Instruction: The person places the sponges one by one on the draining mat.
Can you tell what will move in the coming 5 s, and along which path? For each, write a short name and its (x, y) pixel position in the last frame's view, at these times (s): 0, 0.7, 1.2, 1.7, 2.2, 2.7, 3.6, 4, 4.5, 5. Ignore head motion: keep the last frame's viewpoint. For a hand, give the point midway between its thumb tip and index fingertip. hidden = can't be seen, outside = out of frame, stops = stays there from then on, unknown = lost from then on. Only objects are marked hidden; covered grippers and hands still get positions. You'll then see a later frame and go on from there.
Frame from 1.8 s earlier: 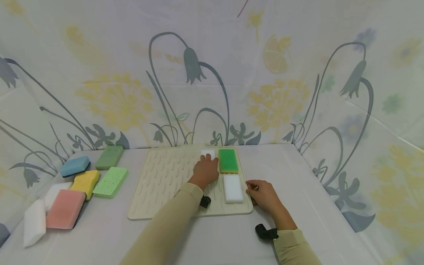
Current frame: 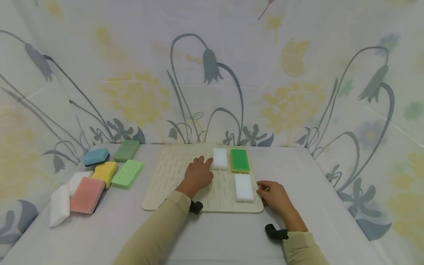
pink sponge with dark underside: (87, 195) (87, 195) (87, 195) (87, 195) (87, 195) (87, 195) (87, 195) (90, 192) (94, 192) (106, 190)
left hand: (213, 165) (196, 163) (182, 163) (165, 163) (148, 165) (127, 169) (99, 178) (99, 183) (103, 182) (114, 180)

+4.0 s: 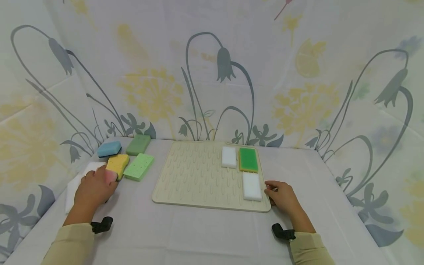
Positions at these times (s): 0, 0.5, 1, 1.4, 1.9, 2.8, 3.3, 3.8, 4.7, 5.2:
pink sponge with dark underside: (104, 183) (108, 182) (120, 182) (134, 182) (148, 180) (170, 178) (184, 178) (194, 178) (213, 178) (222, 178)
left hand: (112, 175) (116, 174) (126, 173) (140, 172) (153, 170) (175, 167) (187, 166) (198, 167) (216, 168) (225, 168)

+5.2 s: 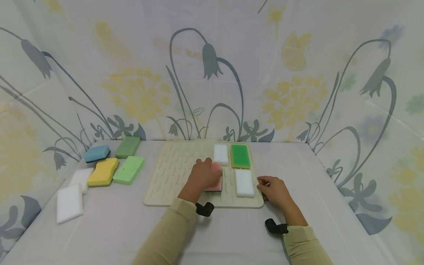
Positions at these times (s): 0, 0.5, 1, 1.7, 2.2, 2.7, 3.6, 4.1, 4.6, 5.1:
pink sponge with dark underside: (213, 177) (219, 176) stops
left hand: (217, 166) (222, 167) (224, 168) (224, 167) (217, 165) (206, 164) (178, 167) (160, 170) (145, 171) (124, 176)

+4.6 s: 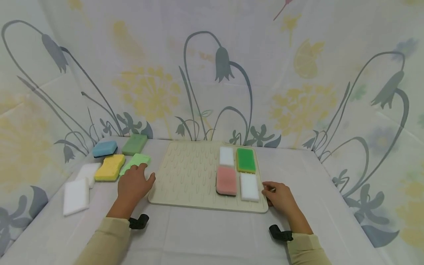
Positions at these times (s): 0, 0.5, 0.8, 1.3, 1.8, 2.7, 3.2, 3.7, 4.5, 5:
white rectangular sponge: (76, 197) (76, 197) (76, 197) (76, 196) (76, 196) (80, 189) (80, 185) (90, 176) (116, 166) (135, 161)
left hand: (152, 170) (131, 173) (117, 177) (94, 184) (84, 191) (87, 186) (88, 181) (98, 174) (122, 163) (142, 159)

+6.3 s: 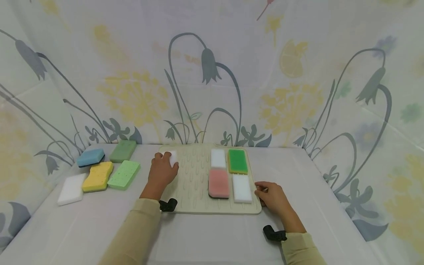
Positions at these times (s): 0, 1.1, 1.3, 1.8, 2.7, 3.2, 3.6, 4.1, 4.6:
white rectangular sponge: (168, 161) (193, 158) (195, 157) (199, 157) stops
left hand: (175, 158) (199, 155) (202, 155) (206, 155) (208, 155) (208, 155) (206, 154) (200, 157) (190, 158)

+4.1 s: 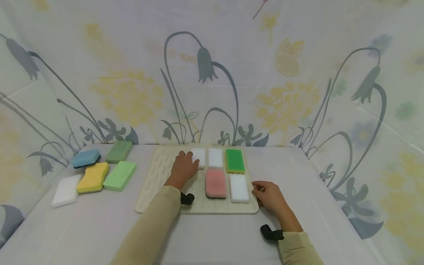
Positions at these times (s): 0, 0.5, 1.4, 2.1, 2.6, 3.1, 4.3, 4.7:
light green sponge: (120, 176) (120, 176) (120, 176) (120, 176) (120, 173) (121, 172) (125, 172) (129, 172)
left hand: (197, 157) (187, 158) (161, 161) (139, 167) (132, 169) (129, 171) (135, 170) (138, 171)

